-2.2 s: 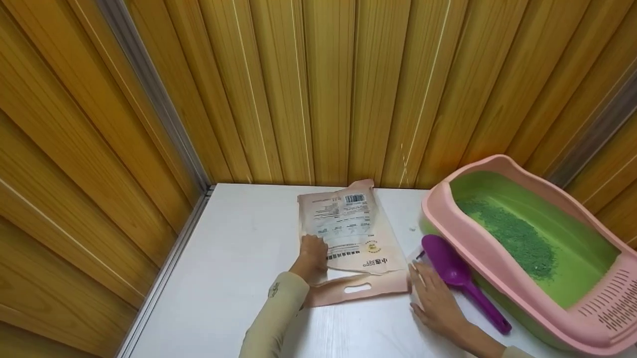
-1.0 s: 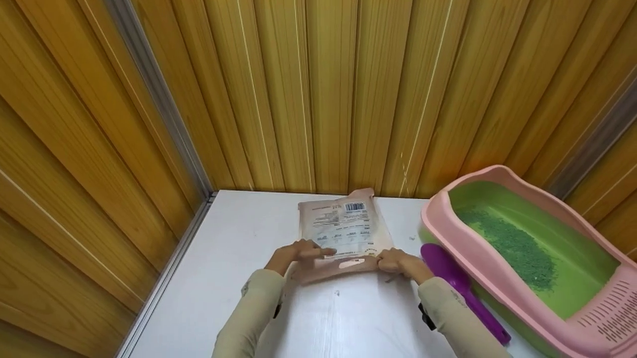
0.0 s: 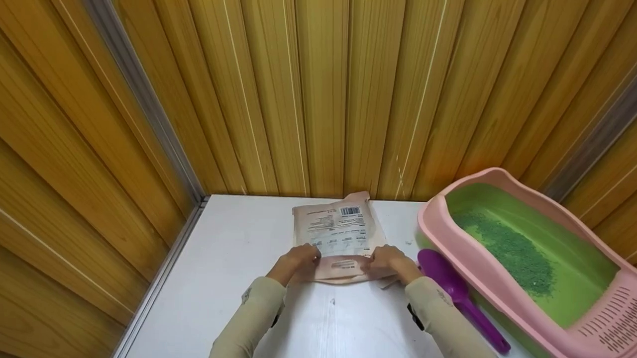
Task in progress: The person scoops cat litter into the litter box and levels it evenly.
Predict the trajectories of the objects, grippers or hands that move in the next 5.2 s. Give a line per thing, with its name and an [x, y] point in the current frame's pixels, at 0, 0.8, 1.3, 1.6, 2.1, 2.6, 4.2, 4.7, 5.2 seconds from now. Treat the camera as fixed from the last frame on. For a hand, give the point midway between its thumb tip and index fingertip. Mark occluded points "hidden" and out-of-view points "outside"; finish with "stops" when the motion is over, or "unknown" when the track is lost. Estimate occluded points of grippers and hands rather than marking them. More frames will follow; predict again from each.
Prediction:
left hand: [323, 265] [325, 276] [326, 274] [326, 279] [328, 280] [327, 284] [324, 260] [323, 258] [339, 259]
right hand: [375, 272] [366, 276] [372, 287] [371, 285] [371, 284] [372, 280] [376, 268] [374, 269] [370, 262]

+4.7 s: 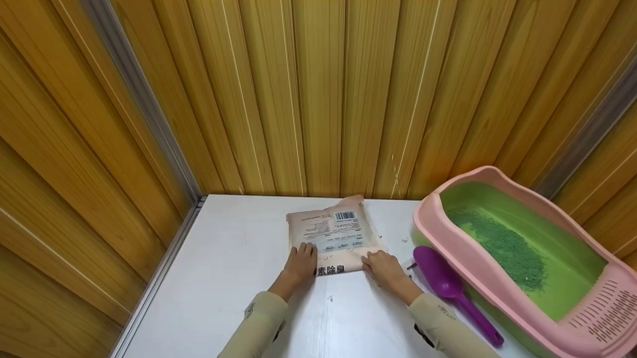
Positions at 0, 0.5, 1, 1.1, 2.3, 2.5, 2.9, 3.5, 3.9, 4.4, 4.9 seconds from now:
white bag sealing clip: [406, 268] [406, 268] [406, 268] [406, 268] [406, 268] [406, 268] [406, 268] [406, 268] [406, 268] [393, 274] [375, 289]
left hand: [321, 256] [336, 257] [339, 265] [339, 267] [339, 267] [339, 272] [316, 276] [310, 276] [319, 270] [321, 265] [322, 265]
right hand: [370, 267] [367, 260] [372, 260] [372, 263] [377, 261] [377, 261] [376, 262] [375, 262] [376, 265] [402, 281] [394, 297]

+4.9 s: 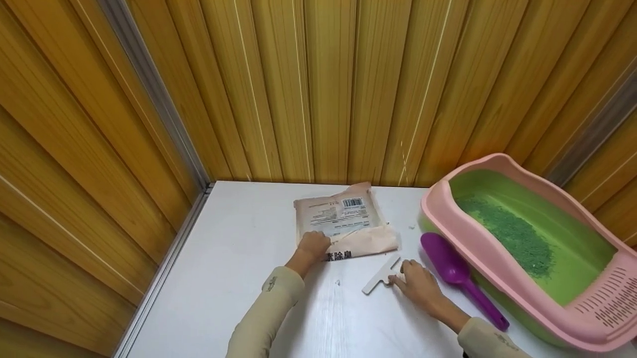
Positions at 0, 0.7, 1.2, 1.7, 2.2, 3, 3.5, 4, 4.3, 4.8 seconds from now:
white bag sealing clip: [382, 274] [380, 274] [381, 276] [374, 274] [372, 275] [364, 263] [362, 256] [358, 258] [360, 251] [356, 247]
right hand: [401, 283] [394, 274] [390, 278] [384, 280] [383, 280] [377, 271] [372, 264] [369, 265] [369, 257] [367, 252]

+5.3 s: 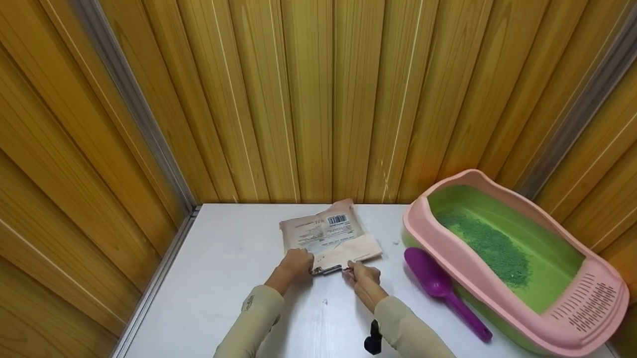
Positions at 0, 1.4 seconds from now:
right hand: [353, 269] [372, 285]

